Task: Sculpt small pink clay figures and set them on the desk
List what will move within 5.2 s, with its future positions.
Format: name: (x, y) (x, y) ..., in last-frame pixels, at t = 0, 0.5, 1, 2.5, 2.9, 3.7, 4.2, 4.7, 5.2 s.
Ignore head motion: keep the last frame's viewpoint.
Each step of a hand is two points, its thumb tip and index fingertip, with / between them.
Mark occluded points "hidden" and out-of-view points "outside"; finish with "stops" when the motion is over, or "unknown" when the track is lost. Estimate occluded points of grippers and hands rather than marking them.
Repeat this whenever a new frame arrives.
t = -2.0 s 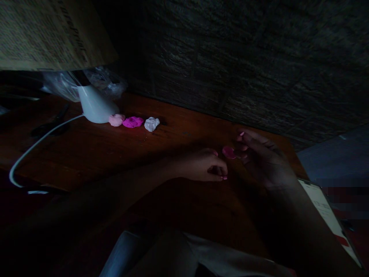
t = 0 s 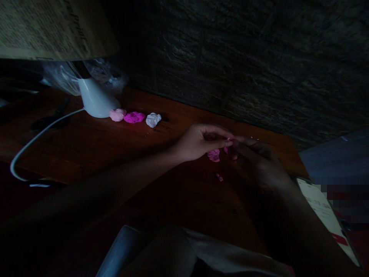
small pink clay piece: (229, 139) (227, 136) (227, 132) (226, 121) (263, 59) (223, 136) (221, 144) stops
left hand: (232, 145)/(234, 139) (231, 139)/(232, 138) (231, 130)/(224, 132) (229, 120)/(221, 126) (262, 59)/(257, 59) (222, 141)/(218, 133) (227, 147)/(222, 142) (223, 146)/(221, 137) (220, 146)/(219, 136)
right hand: (230, 143)/(226, 145) (230, 142)/(226, 142) (234, 139)/(230, 140) (247, 131)/(237, 132) (267, 127)/(250, 127) (230, 143)/(222, 138) (219, 150)/(215, 147) (220, 148)/(217, 146) (222, 148)/(215, 145)

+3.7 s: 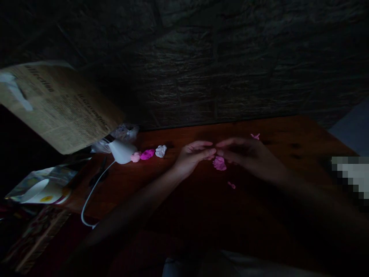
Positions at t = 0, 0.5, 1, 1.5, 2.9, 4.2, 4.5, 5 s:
small pink clay piece: (214, 148) (216, 155) stops
left hand: (216, 152)/(213, 145) (221, 157)/(219, 152) (219, 156)/(217, 147) stops
right hand: (217, 154)/(214, 150) (214, 161)/(212, 159) (214, 159)/(213, 158) (218, 158)/(211, 158) stops

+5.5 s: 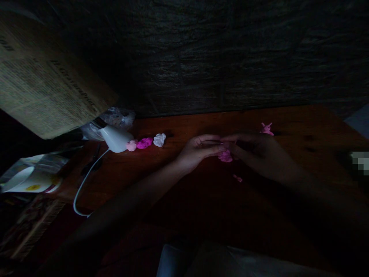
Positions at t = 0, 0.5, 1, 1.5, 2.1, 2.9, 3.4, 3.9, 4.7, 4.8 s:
small pink clay piece: (223, 144) (222, 144) (223, 142) (224, 143) (222, 142) (222, 140) (222, 141) (222, 142) (230, 133) (233, 131)
left hand: (224, 149)/(222, 139) (224, 150)/(223, 136) (226, 148)/(222, 134) (224, 143)/(219, 132) (224, 142)/(219, 135) (224, 141)/(219, 134) (225, 145)/(222, 136) (224, 142)/(219, 134) (226, 146)/(226, 144) (235, 163)/(236, 159)
right hand: (224, 145)/(217, 145) (224, 143)/(219, 146) (222, 140)/(218, 145) (222, 144)/(218, 147) (221, 146)/(216, 148) (220, 142)/(219, 146) (223, 143)/(216, 144) (223, 140)/(217, 144) (228, 134)/(226, 135) (232, 131)/(230, 132)

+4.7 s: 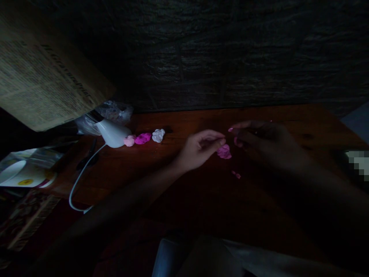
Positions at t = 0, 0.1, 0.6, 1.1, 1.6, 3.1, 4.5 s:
small pink clay piece: (231, 129) (234, 127) (232, 131) (229, 133) (226, 136) stops
tiny pink clay bits: (236, 175) (236, 175) (238, 175) (223, 134) (223, 135) hidden hidden
left hand: (226, 143)/(226, 140) (235, 159)/(236, 155) (240, 177)/(237, 176) (224, 138)/(225, 136) (225, 140)/(225, 138) (225, 141)/(225, 138) (226, 142)/(227, 136)
right hand: (229, 130)/(226, 132) (233, 127)/(231, 128) (232, 130)/(231, 128) (231, 135)/(227, 132) (228, 137)/(226, 135) stops

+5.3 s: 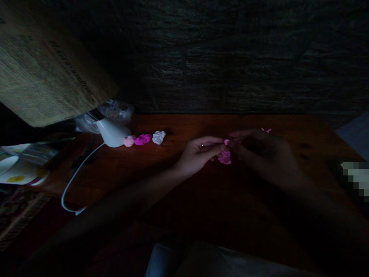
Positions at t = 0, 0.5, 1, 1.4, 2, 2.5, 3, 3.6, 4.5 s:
right hand: (229, 144)/(227, 139) (228, 144)/(226, 139) (230, 145)/(230, 137) (229, 145)/(231, 135) (226, 146)/(223, 144) (226, 146)/(223, 143) (225, 147)/(224, 146) stops

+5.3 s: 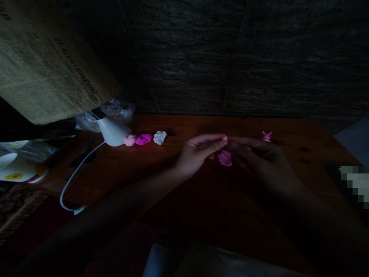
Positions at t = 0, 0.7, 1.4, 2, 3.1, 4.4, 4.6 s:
small pink clay piece: (224, 138) (226, 141) (226, 142) (229, 143) (229, 144) (238, 142) (230, 178)
left hand: (226, 143)/(226, 137) (231, 148)/(229, 140) (229, 148)/(230, 142) (230, 151)/(231, 144) (229, 145)/(229, 148) (225, 144)/(225, 145) (227, 165)/(228, 151)
right hand: (228, 146)/(222, 143) (221, 153)/(218, 150) (225, 150)/(225, 148) (227, 147)/(227, 144) (224, 149)/(227, 147) (235, 151)/(232, 149) (231, 182)/(231, 184)

